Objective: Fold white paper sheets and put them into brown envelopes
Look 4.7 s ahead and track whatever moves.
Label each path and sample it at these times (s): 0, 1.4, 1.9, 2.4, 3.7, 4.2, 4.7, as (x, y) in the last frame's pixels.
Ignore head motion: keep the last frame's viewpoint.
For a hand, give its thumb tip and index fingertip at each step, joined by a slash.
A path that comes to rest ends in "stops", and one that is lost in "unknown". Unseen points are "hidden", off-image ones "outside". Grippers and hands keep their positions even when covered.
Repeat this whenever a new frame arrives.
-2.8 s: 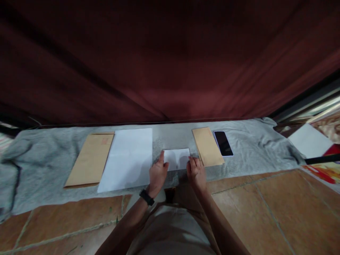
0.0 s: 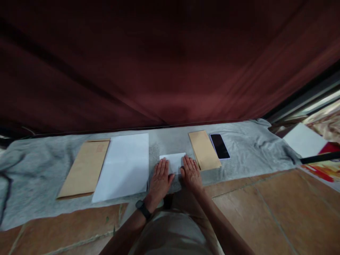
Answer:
brown envelope: (85, 168) hidden hidden hidden (129, 168) (131, 171) (131, 172)
right hand: (182, 169)/(183, 158) (179, 168)/(179, 158) (179, 168)/(179, 158) (180, 169)/(179, 159) (152, 169)/(151, 172) (154, 171)/(152, 173) (159, 172)/(157, 169)

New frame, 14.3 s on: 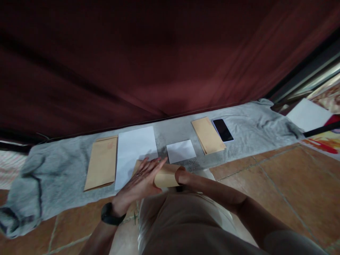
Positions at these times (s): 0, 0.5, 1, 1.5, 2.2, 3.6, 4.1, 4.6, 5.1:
folded white paper: (181, 151) (181, 151) (180, 150) (180, 151) hidden (184, 147) (182, 144) (182, 149) (187, 146)
brown envelope: (157, 175) (144, 164) (144, 160) (143, 162) (141, 163) (145, 163) stops
left hand: (162, 187)/(167, 160) (150, 173)/(151, 150) (149, 170)/(149, 147) (147, 170)/(147, 147) (147, 171)/(145, 149) (149, 171)/(149, 149) (150, 172)/(150, 149) stops

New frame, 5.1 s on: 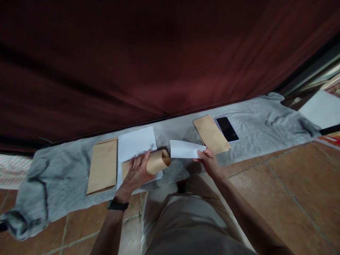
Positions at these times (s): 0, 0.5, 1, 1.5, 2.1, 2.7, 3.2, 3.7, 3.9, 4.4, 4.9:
folded white paper: (187, 149) (181, 159) (182, 154) (184, 146) (185, 159) (184, 156) (181, 157) (181, 156) (182, 156) (186, 153) (187, 151)
brown envelope: (147, 165) (145, 165) (144, 162) (148, 160) (150, 164) (155, 164) (160, 161) (166, 158) (167, 158) (168, 157) (169, 155)
left hand: (152, 174)/(149, 151) (153, 173)/(148, 152) (153, 170)/(149, 149) (154, 169)/(150, 149) (156, 173)/(154, 151) (159, 177)/(158, 153) (163, 172)/(160, 151) (170, 166)/(163, 149) (171, 167)/(165, 149) (172, 166)/(169, 148) (172, 165)/(172, 147)
right hand: (198, 151)/(195, 149) (191, 161)/(190, 161) (190, 158)/(191, 160) (193, 149)/(190, 149) (195, 156)/(197, 157) (193, 155)/(194, 157) (188, 155)/(186, 160) (184, 158)/(181, 165) (186, 158)/(185, 161) (186, 156)/(188, 160) (187, 155)/(190, 152)

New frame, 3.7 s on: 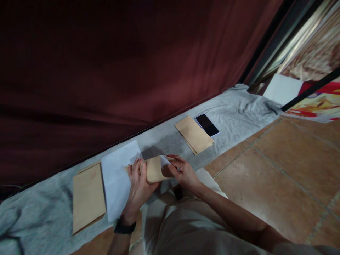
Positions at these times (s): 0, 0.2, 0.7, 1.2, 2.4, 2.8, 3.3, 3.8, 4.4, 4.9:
folded white paper: (165, 164) (166, 163) (171, 159) (173, 156) hidden hidden hidden hidden hidden hidden
brown envelope: (150, 170) (152, 170) (154, 168) (155, 166) (160, 151) stops
left hand: (158, 177)/(145, 162) (160, 177)/(147, 161) (161, 175)/(153, 159) (161, 175)/(155, 157) (166, 170)/(164, 167) (165, 171)/(161, 166) (166, 175)/(163, 168) (166, 173)/(168, 170) (169, 179)/(172, 169) (171, 182)/(174, 170)
right hand: (168, 165)/(167, 173) (170, 165)/(170, 168) (172, 162)/(175, 165) (173, 161)/(176, 156) unknown

